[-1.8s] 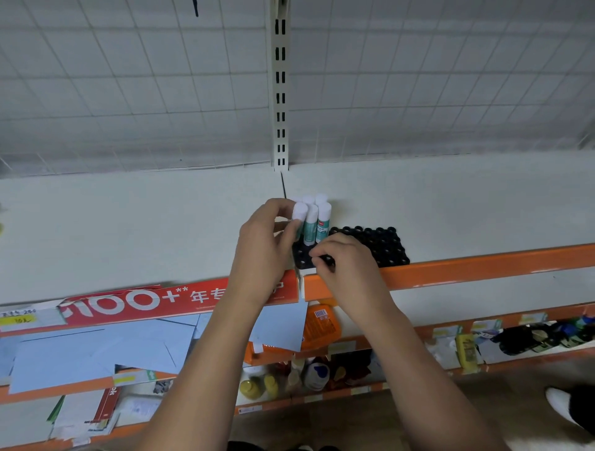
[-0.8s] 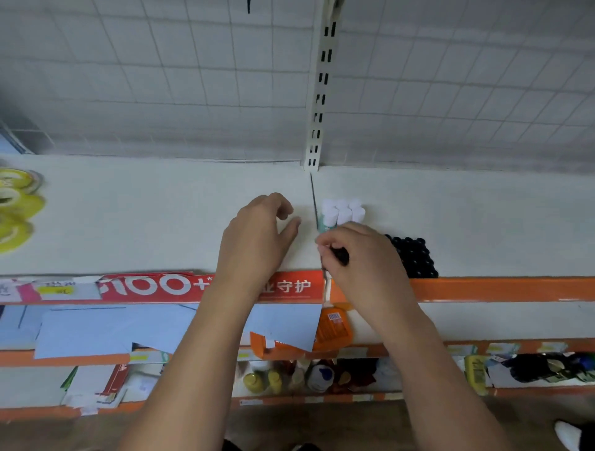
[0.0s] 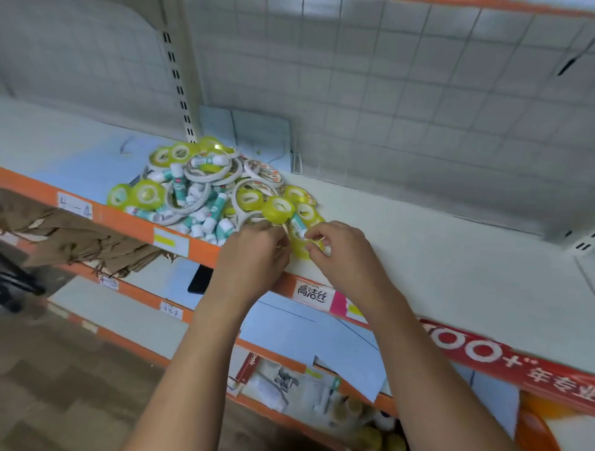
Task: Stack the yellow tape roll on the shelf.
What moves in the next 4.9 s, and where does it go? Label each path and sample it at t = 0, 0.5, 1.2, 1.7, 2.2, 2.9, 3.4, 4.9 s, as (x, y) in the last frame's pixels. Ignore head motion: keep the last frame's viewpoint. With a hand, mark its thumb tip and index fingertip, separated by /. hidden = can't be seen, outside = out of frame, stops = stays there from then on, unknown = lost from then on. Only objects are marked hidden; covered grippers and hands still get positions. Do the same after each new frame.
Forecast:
yellow tape roll: (249, 198) (249, 198) (257, 201) (367, 245) (511, 308) (536, 325) (553, 338) (559, 336)
yellow tape roll: (279, 208) (279, 208) (278, 209) (399, 256) (572, 321) (573, 331) (570, 330) (565, 329)
left hand: (286, 245)/(283, 244) (289, 218)/(288, 200) (261, 212)/(252, 180) (374, 260)/(374, 227) (532, 329)/(526, 292) (532, 338)/(518, 297) (555, 346)/(539, 322) (280, 224)/(281, 220)
right hand: (310, 245)/(305, 238) (306, 225)/(304, 218) (278, 226)/(272, 195) (388, 274)/(392, 241) (551, 332)/(558, 295) (557, 341)/(555, 296) (565, 350)/(565, 323) (304, 230)/(303, 219)

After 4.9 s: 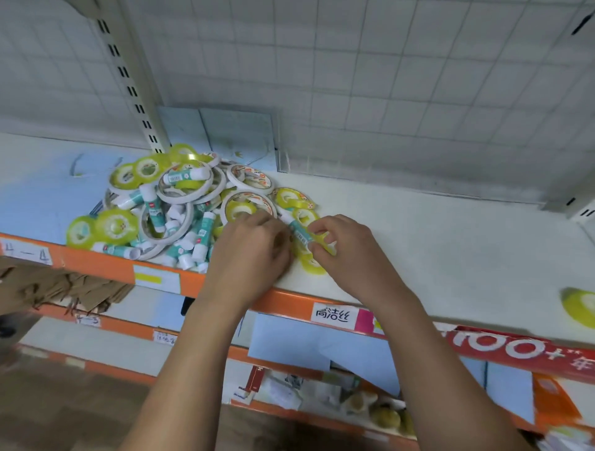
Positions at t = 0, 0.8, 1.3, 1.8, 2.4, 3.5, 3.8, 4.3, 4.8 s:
white tape roll: hidden (261, 251) (296, 227) (363, 230) (447, 275) (454, 283) (459, 284) stops
white tape roll: (248, 209) (248, 209) (254, 216) (290, 210) (420, 241) (457, 275) stops
left hand: (284, 243)/(284, 237) (226, 231)/(229, 216) (275, 238)/(249, 191) (307, 232)/(286, 189) (435, 269)/(422, 224) (455, 306)/(431, 261) (461, 309)/(430, 259) (337, 260)/(329, 245) (281, 253)/(275, 240)
right hand: (311, 244)/(307, 231) (238, 279)/(252, 229) (281, 247)/(291, 200) (345, 249)/(359, 207) (434, 289)/(450, 245) (471, 306)/(474, 259) (470, 306)/(473, 253) (361, 258)/(349, 247) (309, 242)/(305, 231)

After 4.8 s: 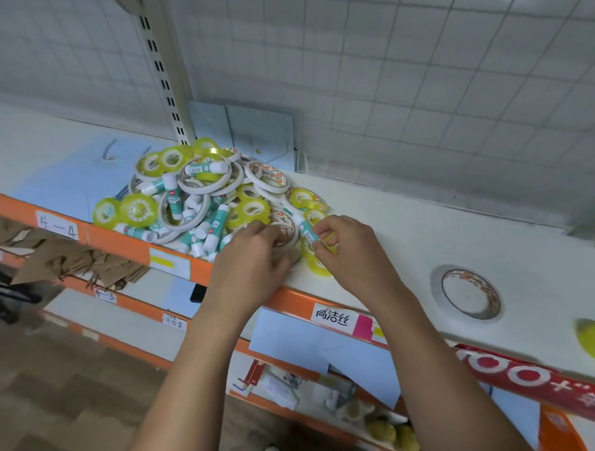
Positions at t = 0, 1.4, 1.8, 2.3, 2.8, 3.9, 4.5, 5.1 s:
yellow tape roll: (253, 210) (280, 207) (393, 238) (575, 309) (577, 313) (582, 325) (574, 309) (594, 299)
yellow tape roll: (314, 219) (328, 207) (441, 257) outside outside (578, 337) (570, 322) (593, 312)
left hand: (288, 251)/(284, 237) (287, 216)/(279, 191) (404, 252)/(398, 226) outside outside outside/(592, 337) outside/(593, 339) (562, 308)/(554, 295)
right hand: (316, 243)/(314, 232) (314, 213)/(318, 193) (429, 262)/(440, 236) outside outside outside outside outside

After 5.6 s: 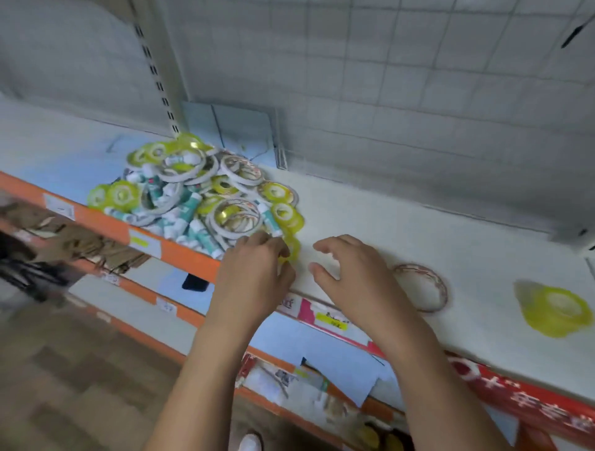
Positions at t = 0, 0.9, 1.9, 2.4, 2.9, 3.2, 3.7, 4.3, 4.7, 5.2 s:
white tape roll: (236, 218) (240, 213) (237, 212) (318, 232) (418, 270) (426, 282) (427, 288) (422, 285) stops
green and white glue stick: (269, 219) (273, 219) (272, 219) (365, 248) (465, 279) (466, 283) (472, 291) outside outside outside
left hand: (290, 260)/(287, 249) (246, 214)/(247, 210) (245, 229)/(241, 199) (328, 258)/(327, 218) (432, 299)/(424, 253) (446, 308)/(427, 263) (445, 315)/(430, 261) outside outside outside
right hand: (310, 262)/(312, 243) (266, 222)/(276, 209) (265, 220)/(269, 204) (357, 254)/(364, 237) (458, 283)/(462, 269) (464, 288)/(463, 271) (470, 297)/(469, 277) outside outside outside

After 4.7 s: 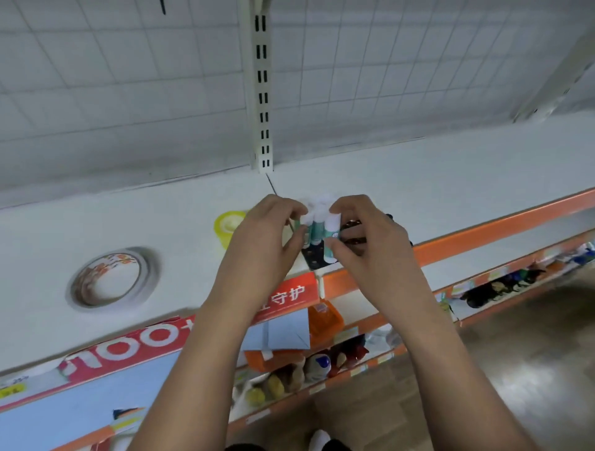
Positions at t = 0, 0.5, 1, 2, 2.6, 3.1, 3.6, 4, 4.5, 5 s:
yellow tape roll: outside outside outside outside outside outside outside outside (142, 245) (188, 223)
yellow tape roll: outside outside outside outside outside outside outside outside (183, 233) (229, 220)
left hand: (301, 228)/(306, 213) (317, 220)/(321, 211) (317, 215)/(320, 212) outside outside outside outside outside (152, 253)/(151, 226) (203, 228)/(196, 207)
right hand: (330, 238)/(332, 213) (342, 228)/(347, 219) (337, 230)/(340, 219) outside outside outside outside outside (176, 252)/(181, 215) (225, 232)/(226, 197)

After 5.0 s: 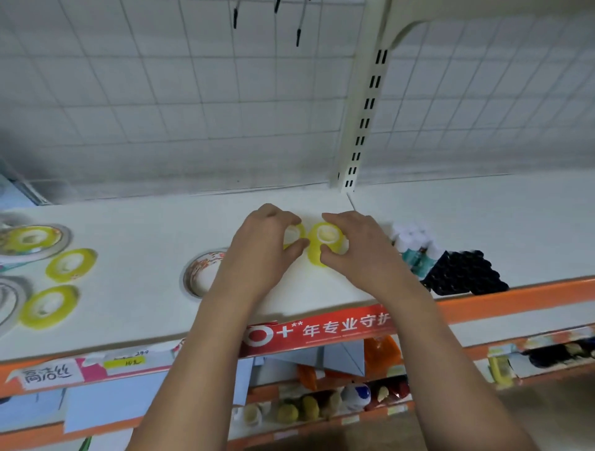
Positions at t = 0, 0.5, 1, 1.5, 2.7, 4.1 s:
yellow tape roll: (293, 234) (329, 232) (324, 233) (324, 231) (313, 233) (313, 233)
yellow tape roll: (327, 236) (333, 245) (324, 243) (324, 242) (309, 241) (309, 241)
yellow tape roll: (49, 306) (49, 306) (49, 306) (49, 306) (48, 303) (176, 236)
yellow tape roll: (72, 264) (72, 264) (72, 264) (72, 264) (72, 264) (224, 231)
left hand: (306, 241)/(300, 219) (343, 237)/(335, 211) (325, 257)/(315, 236) (328, 254)/(313, 240) (39, 301)/(30, 277) (176, 249)/(172, 222)
right hand: (321, 246)/(322, 213) (333, 256)/(333, 233) (331, 248)/(327, 231) (330, 250)/(325, 230) (68, 279)/(56, 259) (206, 248)/(208, 222)

